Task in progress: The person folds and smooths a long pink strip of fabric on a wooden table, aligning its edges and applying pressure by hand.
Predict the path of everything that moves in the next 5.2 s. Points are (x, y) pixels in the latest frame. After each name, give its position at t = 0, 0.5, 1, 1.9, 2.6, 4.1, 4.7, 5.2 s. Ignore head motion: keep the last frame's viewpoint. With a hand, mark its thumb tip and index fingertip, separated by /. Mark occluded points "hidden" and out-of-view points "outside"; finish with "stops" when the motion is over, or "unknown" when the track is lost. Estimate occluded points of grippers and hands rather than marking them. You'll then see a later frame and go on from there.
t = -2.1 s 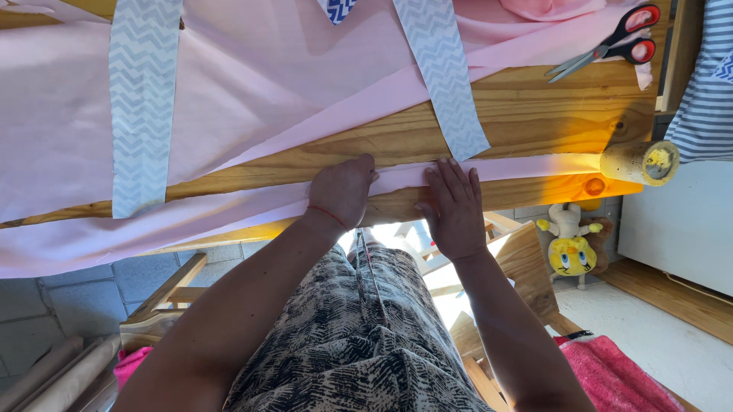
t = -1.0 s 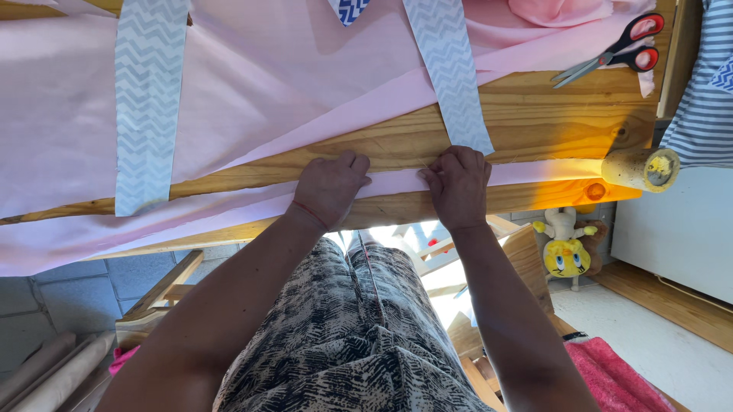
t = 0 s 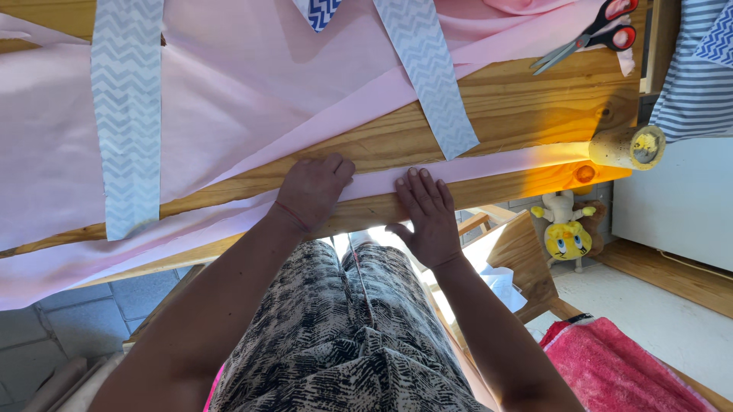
long narrow pink fabric strip: (266, 206) (261, 205) (257, 207) (304, 199) (311, 198) (324, 193) (323, 193) (332, 193)
left hand: (348, 182)/(344, 173) (345, 181)/(352, 170) (361, 198)/(373, 188) (390, 260)/(424, 188) (395, 254)/(427, 188) (403, 252)/(428, 187) stops
right hand: (381, 228)/(396, 180) (386, 242)/(406, 187) (400, 230)/(419, 178) (423, 229)/(452, 171) (433, 229)/(463, 166) (502, 200)/(547, 149) (520, 192)/(567, 148) (601, 150)/(676, 119)

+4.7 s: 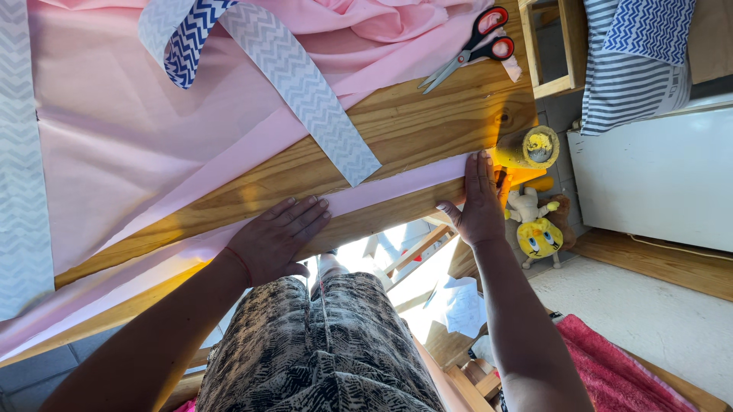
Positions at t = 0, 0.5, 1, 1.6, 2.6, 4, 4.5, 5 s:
gray cylindrical candle holder: (528, 149) (527, 148) (540, 148) (418, 176) (429, 174) (507, 150) (512, 148) (477, 103)
right hand: (434, 206)/(470, 157) (503, 155)/(559, 117) (521, 157)/(567, 123) (407, 194)/(428, 147) (414, 191)/(440, 143) (494, 159)/(530, 119) (498, 157)/(533, 119) (464, 121)/(492, 68)

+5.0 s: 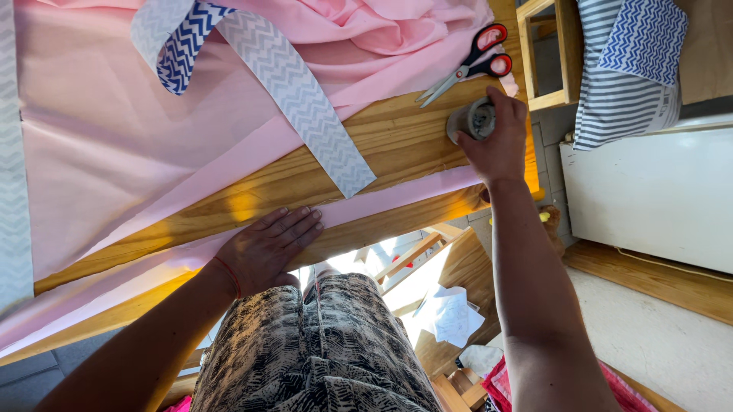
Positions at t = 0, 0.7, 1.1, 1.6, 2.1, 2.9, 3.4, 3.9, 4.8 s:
long narrow pink fabric strip: (210, 247) (214, 246) (217, 249) (288, 221) (290, 217) (227, 243) (229, 245) stops
left hand: (302, 295)/(321, 228) (300, 295)/(323, 226) (303, 302)/(327, 227) (372, 268)/(399, 202) (378, 269)/(405, 200) (274, 249)/(271, 219) (271, 245)/(261, 233) (272, 240)/(262, 237) (265, 233)/(261, 228)
right hand: (459, 138)/(489, 88) (487, 175)/(486, 189) (480, 173)/(486, 184) (542, 159)/(543, 161) (377, 237)/(406, 179) (376, 243)/(399, 182) (376, 232)/(388, 189) (351, 212)/(353, 207) (350, 206)/(352, 205)

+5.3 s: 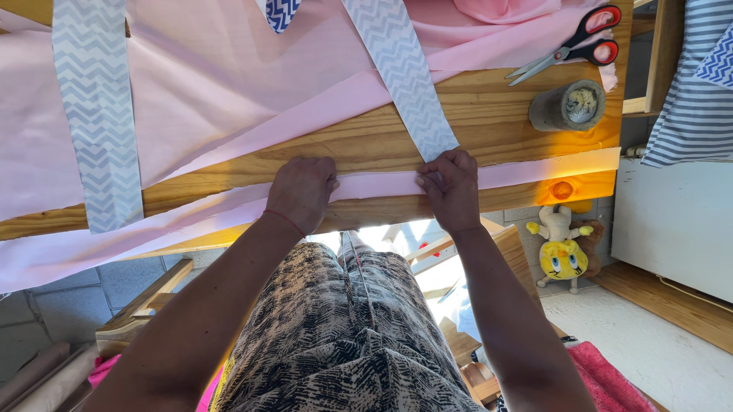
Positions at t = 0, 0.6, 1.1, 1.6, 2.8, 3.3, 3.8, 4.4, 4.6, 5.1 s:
long narrow pink fabric strip: (302, 191) (302, 190) (300, 189) (297, 192) (309, 190) (310, 191) (311, 194) (290, 195) (289, 195) (272, 201)
chevron patterned fabric strip: (96, 101) (96, 101) (96, 101) (96, 101) (96, 101) (96, 101) (96, 101) (99, 85) (98, 71) (54, 103)
left hand: (332, 183)/(328, 184) (333, 181)/(328, 183) (329, 179)/(322, 173) (380, 210)/(392, 185) (369, 259)/(402, 190) (371, 263)/(404, 189) (393, 261)/(423, 194) (170, 213)/(84, 190) (152, 188)/(90, 169) (206, 246)/(171, 226)
right hand: (419, 176)/(422, 172) (422, 170)/(425, 171) (419, 170)/(426, 170) (419, 171)/(426, 169) (427, 231)/(456, 176) (431, 238)/(454, 179) (394, 245)/(425, 182) (392, 241)/(409, 187) stops

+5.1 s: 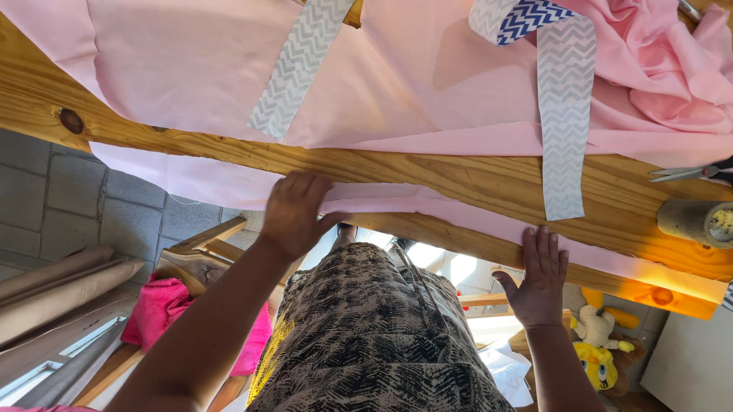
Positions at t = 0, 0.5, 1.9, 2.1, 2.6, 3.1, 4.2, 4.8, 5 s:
long narrow pink fabric strip: (410, 199) (403, 208) (386, 195) (384, 195) (384, 194) (379, 191) (385, 190) stops
left hand: (348, 215)/(329, 187) (265, 191)/(270, 193) (421, 206)/(412, 193) (414, 207)/(407, 194) (418, 199)/(406, 195) (413, 190)/(404, 186) (423, 220)/(439, 201) (420, 272)/(468, 219) (421, 274)/(471, 219)

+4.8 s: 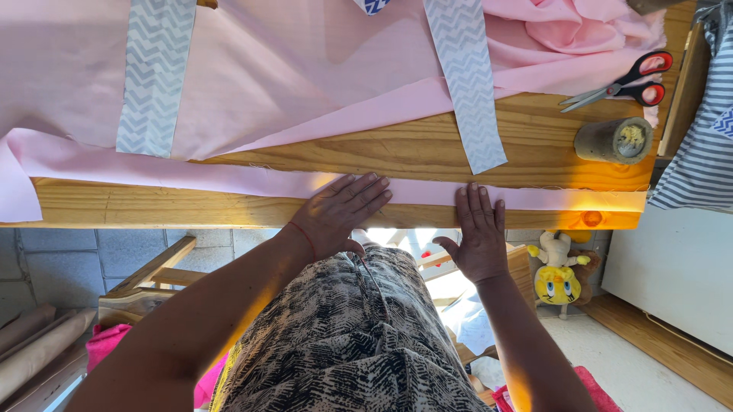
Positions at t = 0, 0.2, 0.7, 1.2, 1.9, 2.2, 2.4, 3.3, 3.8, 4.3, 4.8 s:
left hand: (357, 259)/(389, 195) (358, 261)/(391, 195) (362, 256)/(391, 194) (362, 257)/(392, 195) (360, 257)/(390, 196) (361, 261)/(388, 197) (359, 266)/(386, 195) (347, 268)/(371, 200) (348, 265)/(373, 199) (351, 265)/(376, 200) (355, 268)/(380, 202)
right hand: (431, 241)/(460, 190) (429, 245)/(465, 192) (393, 251)/(419, 187) (437, 244)/(484, 191) (398, 256)/(436, 192) (362, 260)/(394, 193) (367, 259)/(393, 193) (389, 258)/(417, 194) (464, 217)/(474, 193) (497, 209)/(489, 195) (506, 207)/(495, 196)

